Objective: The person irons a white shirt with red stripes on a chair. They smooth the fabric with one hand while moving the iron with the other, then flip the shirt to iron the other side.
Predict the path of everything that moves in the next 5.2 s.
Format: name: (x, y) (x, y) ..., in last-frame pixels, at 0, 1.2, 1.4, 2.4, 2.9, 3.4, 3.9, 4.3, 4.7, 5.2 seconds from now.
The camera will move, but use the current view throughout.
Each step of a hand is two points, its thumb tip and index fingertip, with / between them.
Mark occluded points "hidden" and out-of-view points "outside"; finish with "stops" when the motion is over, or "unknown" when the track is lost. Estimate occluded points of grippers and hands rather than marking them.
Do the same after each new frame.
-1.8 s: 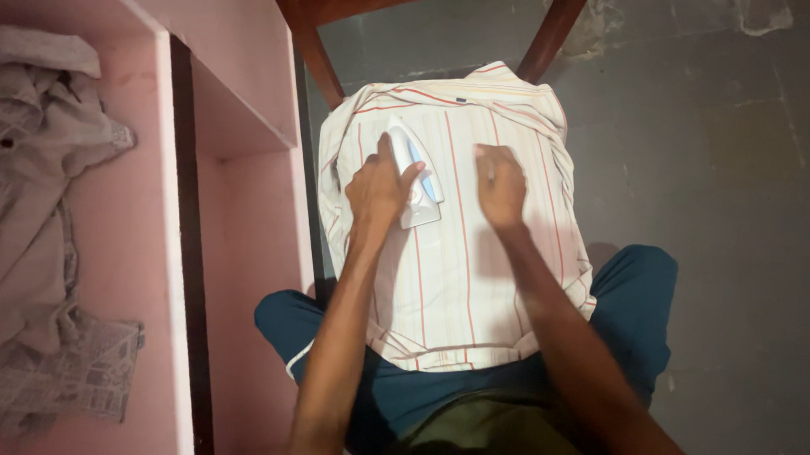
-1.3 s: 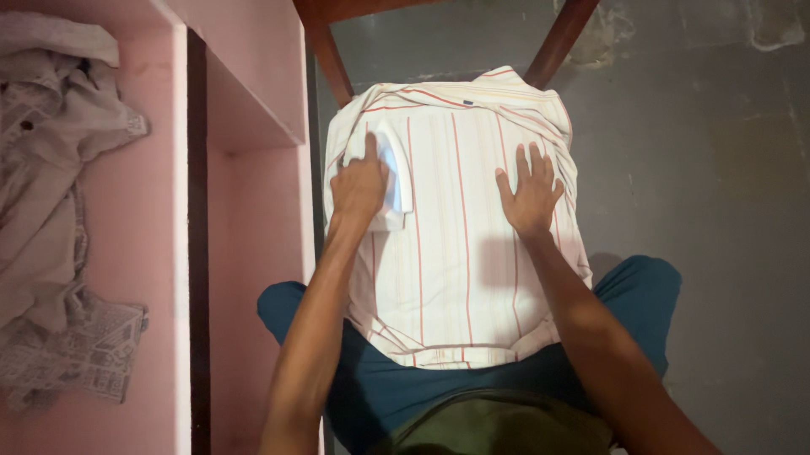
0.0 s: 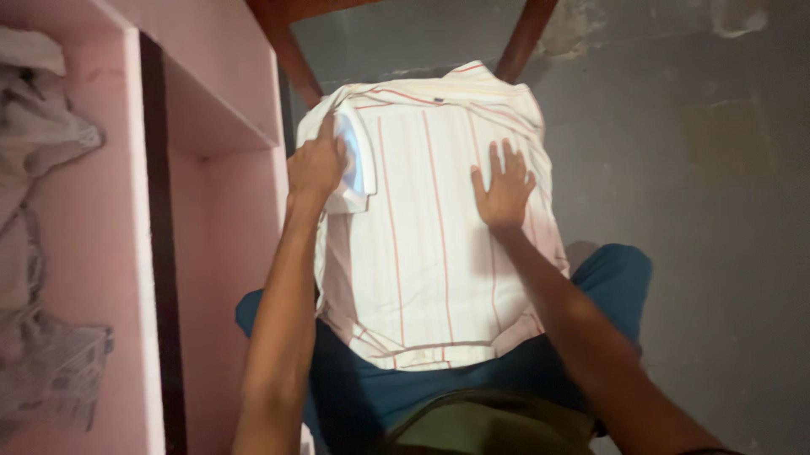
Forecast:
white and blue electric iron: (352, 161) (358, 175) (353, 158) (351, 174) (332, 178) (354, 209) (354, 178) (361, 172) (365, 153) (370, 151)
left hand: (341, 140)/(329, 115) (349, 156)/(338, 129) (342, 138)/(332, 112) (338, 156)/(327, 131) (315, 160)/(305, 136) (340, 196)/(328, 169) (342, 161)/(329, 134) (352, 154)/(339, 129) (357, 129)/(348, 109) (366, 129)/(356, 104)

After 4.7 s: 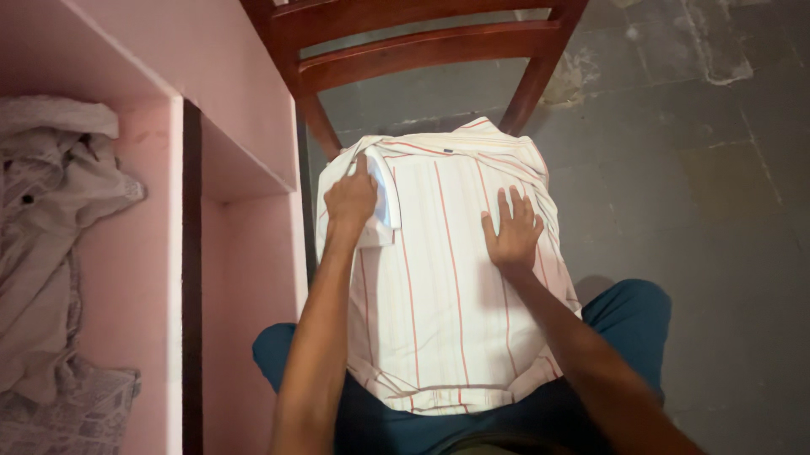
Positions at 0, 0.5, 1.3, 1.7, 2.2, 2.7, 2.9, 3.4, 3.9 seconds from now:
white and blue electric iron: (378, 198) (384, 197) (405, 205) (402, 239) (371, 240) (363, 235) (372, 250) (387, 251) (386, 249)
left hand: (371, 177)/(362, 159) (380, 177)/(371, 155) (400, 188)/(389, 160) (393, 225)/(382, 199) (359, 228)/(345, 205) (349, 223)/(337, 201) (361, 240)/(348, 215) (378, 240)/(363, 215) (378, 238)/(363, 212)

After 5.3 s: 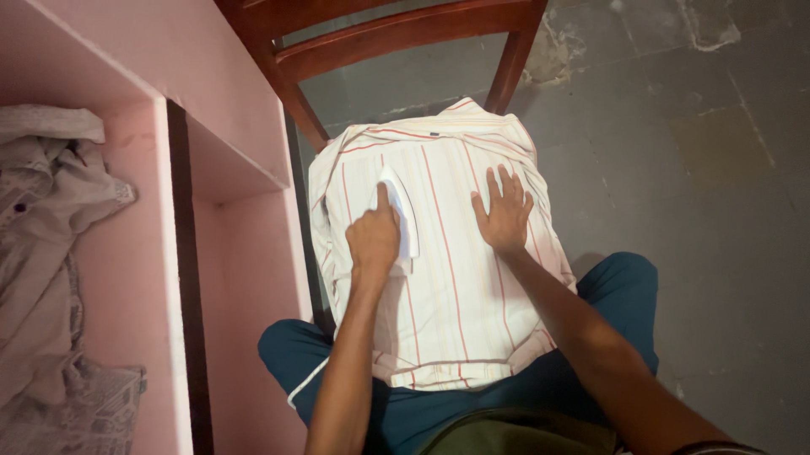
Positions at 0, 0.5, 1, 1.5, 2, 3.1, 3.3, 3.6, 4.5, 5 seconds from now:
white and blue electric iron: (399, 222) (400, 218) (392, 238) (357, 221) (382, 249) (389, 237) (380, 251) (371, 262) (371, 259) (392, 258)
left hand: (393, 210)/(378, 185) (391, 204)/(377, 180) (383, 225)/(366, 201) (344, 209)/(330, 188) (373, 240)/(356, 217) (379, 227)/(361, 202) (372, 245)/(354, 220) (356, 255)/(340, 232) (358, 251)/(340, 228) (383, 253)/(362, 228)

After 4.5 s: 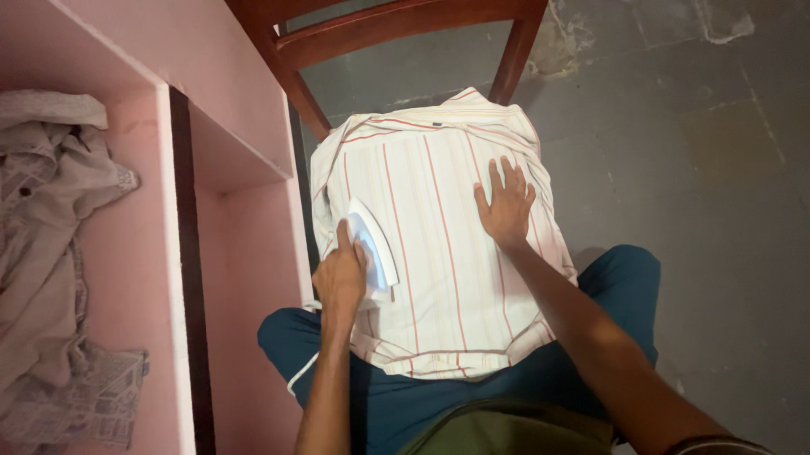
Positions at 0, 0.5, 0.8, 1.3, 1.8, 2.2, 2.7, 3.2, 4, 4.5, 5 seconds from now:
white and blue electric iron: (371, 252) (391, 251) (400, 241) (419, 233) (432, 243) (440, 187) (440, 164) (457, 179) (481, 157) (493, 169) (495, 174)
left hand: (357, 243)/(340, 220) (382, 245)/(361, 221) (393, 228)/(374, 205) (431, 217)/(394, 197) (413, 211)/(415, 198) (398, 268)/(365, 197) (404, 274)/(366, 198) stops
right hand: (477, 187)/(493, 162) (477, 187)/(494, 162) (478, 187)/(494, 162) (469, 195)/(478, 180) (438, 255)/(447, 211) (449, 191)/(454, 154) (445, 160)/(455, 128) (466, 176)/(475, 144) (493, 150)/(504, 121) (505, 166)/(518, 138) (506, 169)/(520, 142)

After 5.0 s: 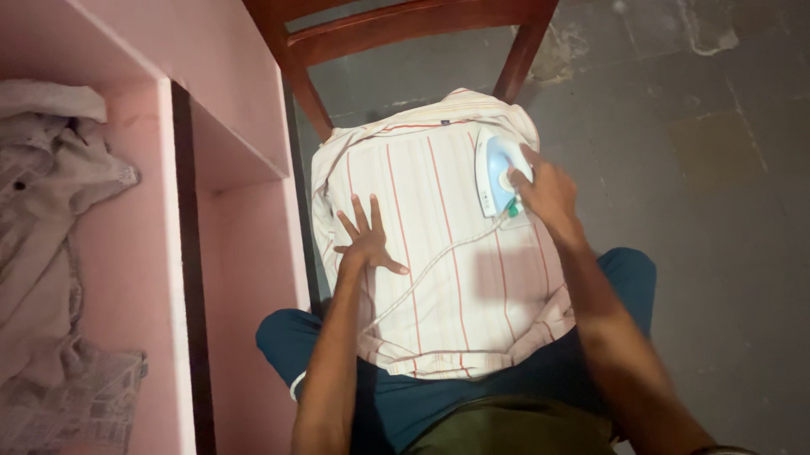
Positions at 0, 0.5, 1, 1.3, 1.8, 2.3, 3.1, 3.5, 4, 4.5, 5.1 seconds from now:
white and blue electric iron: (500, 176) (498, 154) (492, 164) (493, 168) (477, 171) (447, 190) (458, 173) (477, 201) (486, 178) (495, 172) (504, 176)
right hand: (512, 171)/(525, 145) (511, 149)/(523, 121) (506, 161)/(516, 133) (504, 167)/(514, 139) (489, 169)/(499, 140) (453, 190)/(461, 157) (467, 171)/(473, 138) (487, 199)/(497, 168) (495, 178)/(509, 150) (505, 170)/(519, 144) (517, 171)/(530, 148)

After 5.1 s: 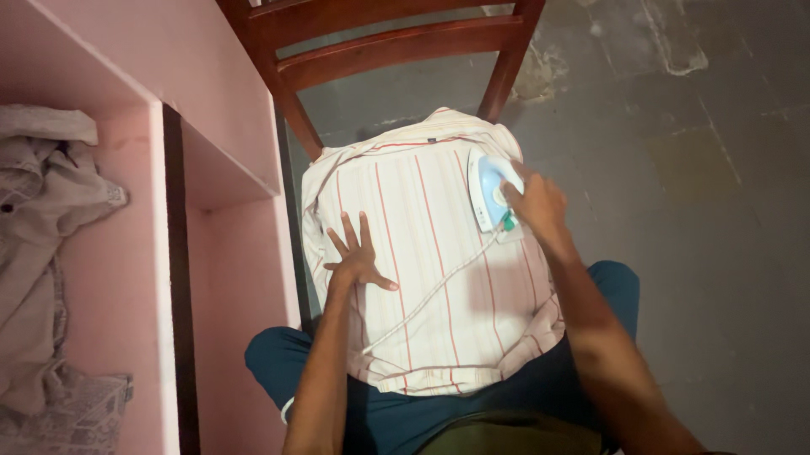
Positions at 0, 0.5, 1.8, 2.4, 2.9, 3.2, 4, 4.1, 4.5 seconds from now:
white and blue electric iron: (492, 191) (500, 196) (463, 199) (450, 214) (438, 209) (433, 214) (408, 200) (405, 199) (427, 211)
right hand: (504, 186)/(516, 164) (513, 189)/(522, 166) (472, 194)/(481, 167) (457, 211)/(464, 183) (444, 206)/(451, 178) (437, 209)/(444, 182) (409, 199)/(416, 171) (408, 197)/(414, 168) (434, 207)/(441, 179)

